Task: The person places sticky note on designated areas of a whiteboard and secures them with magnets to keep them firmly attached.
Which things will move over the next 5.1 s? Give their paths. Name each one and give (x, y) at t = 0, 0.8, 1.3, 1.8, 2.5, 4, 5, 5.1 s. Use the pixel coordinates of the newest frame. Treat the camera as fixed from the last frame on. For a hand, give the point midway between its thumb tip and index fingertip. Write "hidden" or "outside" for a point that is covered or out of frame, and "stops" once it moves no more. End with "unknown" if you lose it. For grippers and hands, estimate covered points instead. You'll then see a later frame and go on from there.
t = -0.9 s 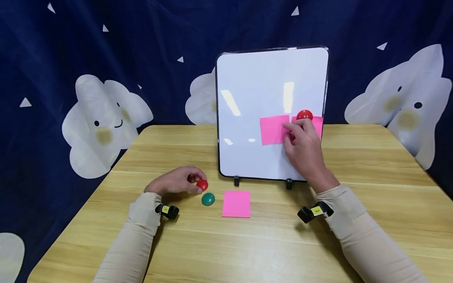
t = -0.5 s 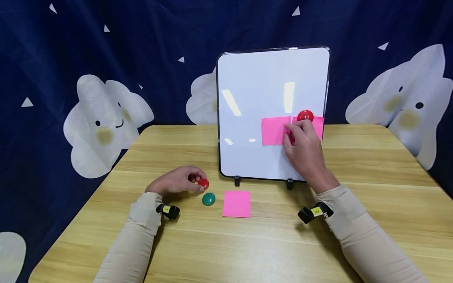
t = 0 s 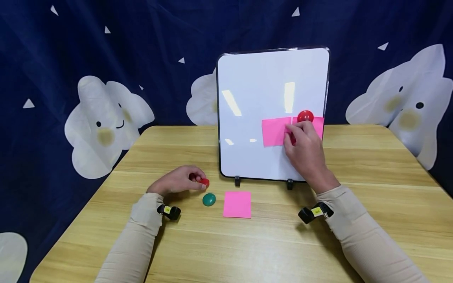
red round magnet: (205, 182) (204, 174) (204, 167) (201, 154) (213, 143) (267, 125) (275, 120) (275, 120)
left hand: (203, 186) (204, 178) (205, 171) (201, 156) (213, 143) (265, 130) (274, 123) (275, 123)

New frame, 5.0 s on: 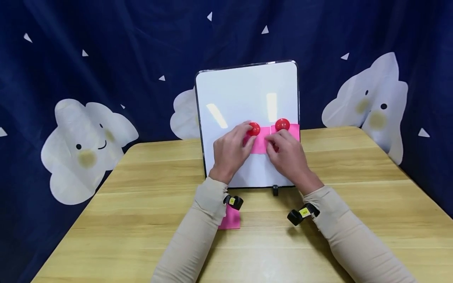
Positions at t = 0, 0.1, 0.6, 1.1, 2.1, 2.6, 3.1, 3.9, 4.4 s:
left hand: (253, 132) (253, 131) (254, 132) (254, 131) (252, 132) (232, 148) (219, 154) (209, 176) (208, 189)
right hand: (265, 141) (266, 141) (266, 141) (266, 142) (268, 142) (267, 142) (261, 147) (242, 168) (235, 182)

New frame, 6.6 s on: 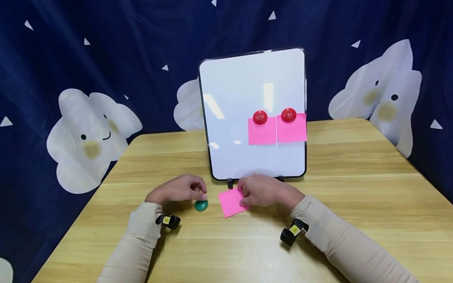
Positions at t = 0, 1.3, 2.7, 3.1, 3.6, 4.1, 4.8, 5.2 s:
pink sticky note: (233, 202) (234, 203) (235, 197) (235, 197) (235, 197) (234, 195) (234, 187) (234, 187)
green round magnet: (201, 205) (201, 205) (202, 204) (202, 204) (205, 194) (206, 190) stops
right hand: (239, 200) (240, 198) (235, 192) (235, 191) (236, 191) (235, 188) (234, 179) (234, 177)

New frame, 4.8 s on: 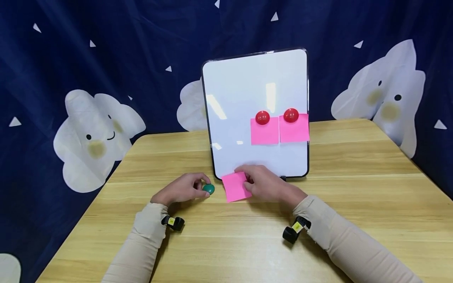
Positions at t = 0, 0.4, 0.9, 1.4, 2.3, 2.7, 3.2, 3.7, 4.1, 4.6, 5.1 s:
pink sticky note: (236, 186) (236, 187) (236, 180) (240, 180) (239, 168) (241, 161) (243, 149) (238, 142) (235, 136) (233, 133) (233, 133)
right hand: (237, 179) (236, 177) (239, 176) (241, 171) (244, 163) (248, 156) (251, 145) (243, 137) (241, 134) (239, 130) (239, 129)

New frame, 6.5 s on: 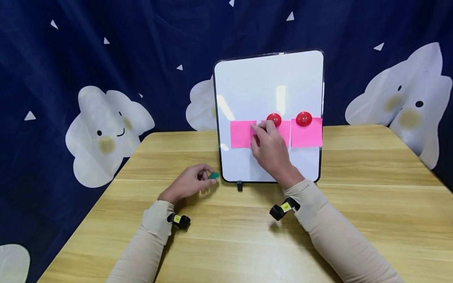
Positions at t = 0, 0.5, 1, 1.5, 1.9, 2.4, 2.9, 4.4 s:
green round magnet: (214, 176) (212, 168) (211, 157) (223, 144) (229, 139) (234, 129) (240, 125) (243, 119)
left hand: (214, 179) (212, 169) (212, 158) (223, 146) (229, 141) (234, 129) (239, 124) (240, 121)

